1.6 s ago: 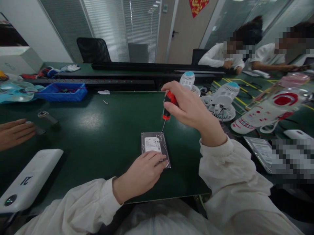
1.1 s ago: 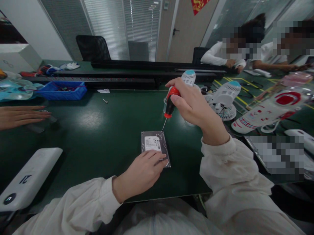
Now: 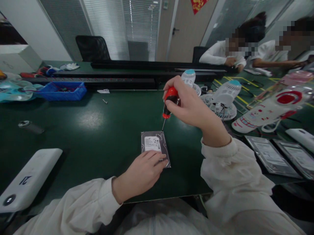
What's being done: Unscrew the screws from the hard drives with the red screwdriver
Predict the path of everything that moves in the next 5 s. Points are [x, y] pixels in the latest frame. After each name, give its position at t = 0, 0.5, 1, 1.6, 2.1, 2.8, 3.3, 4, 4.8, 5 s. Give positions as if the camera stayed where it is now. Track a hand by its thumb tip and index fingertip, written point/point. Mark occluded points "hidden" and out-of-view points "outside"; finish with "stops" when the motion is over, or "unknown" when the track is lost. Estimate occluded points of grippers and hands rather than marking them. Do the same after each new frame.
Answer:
right hand: [166, 103]/[163, 94] [162, 102]/[165, 97] [160, 100]/[168, 100] [163, 96]/[166, 97] [165, 101]/[167, 96] [167, 98]/[166, 95] [163, 98]/[166, 96] [171, 95]/[164, 93] [166, 95]/[168, 94] [171, 99]/[166, 94]

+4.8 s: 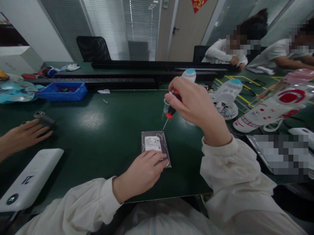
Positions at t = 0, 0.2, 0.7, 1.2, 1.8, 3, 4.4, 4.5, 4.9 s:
right hand: [166, 95]/[168, 94] [171, 99]/[166, 93] [166, 102]/[165, 97] [167, 98]/[169, 93] [167, 99]/[165, 91] [170, 97]/[167, 91] [171, 98]/[170, 91] [174, 100]/[167, 91] [167, 101]/[169, 93]

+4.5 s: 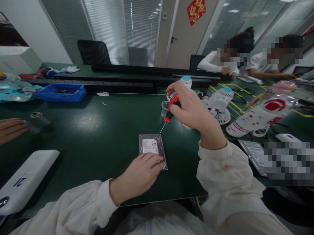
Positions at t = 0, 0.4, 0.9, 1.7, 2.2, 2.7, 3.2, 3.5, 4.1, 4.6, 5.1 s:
right hand: [171, 105]/[165, 96] [164, 105]/[166, 99] [165, 103]/[165, 97] [163, 101]/[167, 100] [162, 105]/[164, 97] [165, 105]/[165, 101] [163, 105]/[160, 94] [165, 102]/[166, 99] [169, 107]/[164, 100] [164, 108]/[164, 101] [162, 108]/[164, 97]

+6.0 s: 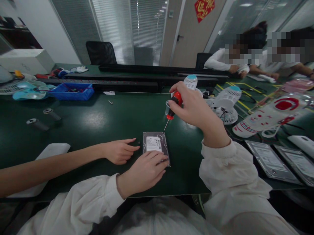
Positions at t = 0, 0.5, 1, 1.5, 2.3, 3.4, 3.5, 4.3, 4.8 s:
red and black screwdriver: [172, 110] [175, 111] [172, 111] [173, 111] [182, 101] [195, 147] stops
right hand: [170, 103]/[169, 95] [166, 102]/[170, 95] [170, 101]/[168, 97] [168, 105]/[169, 96] [180, 96]/[187, 91] [189, 154]/[187, 152] [187, 155]/[187, 152] [195, 117]/[193, 116] [186, 121]/[189, 116]

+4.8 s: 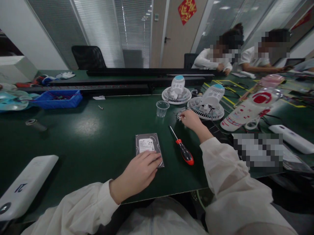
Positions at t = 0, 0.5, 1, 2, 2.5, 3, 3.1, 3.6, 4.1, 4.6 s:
tiny metal screw: hidden hidden hidden hidden [174, 124] [169, 125] [168, 127] [163, 138] [160, 143] [160, 144]
right hand: [177, 120]/[179, 115] [174, 119]/[176, 114] [173, 120]/[175, 114] [193, 120]/[191, 119] [177, 122]/[176, 123] [170, 127]/[166, 127] [169, 127]/[165, 128] [162, 137]/[163, 137] [160, 143]/[159, 144] [157, 145]/[159, 145]

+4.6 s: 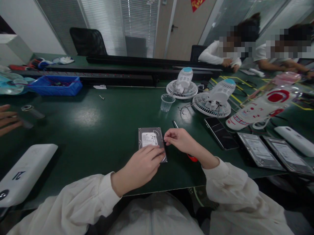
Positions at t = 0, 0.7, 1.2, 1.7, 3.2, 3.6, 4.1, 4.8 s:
red and black screwdriver: [185, 141] [185, 141] [185, 141] [185, 141] [187, 141] [189, 142] [208, 123] [184, 118]
right hand: [161, 139]/[164, 140] [158, 141]/[162, 142] [159, 141]/[163, 140] [158, 140]/[162, 140] [181, 148]/[187, 142] [188, 147]/[195, 145] [216, 119]/[230, 115] [192, 111]/[191, 97]

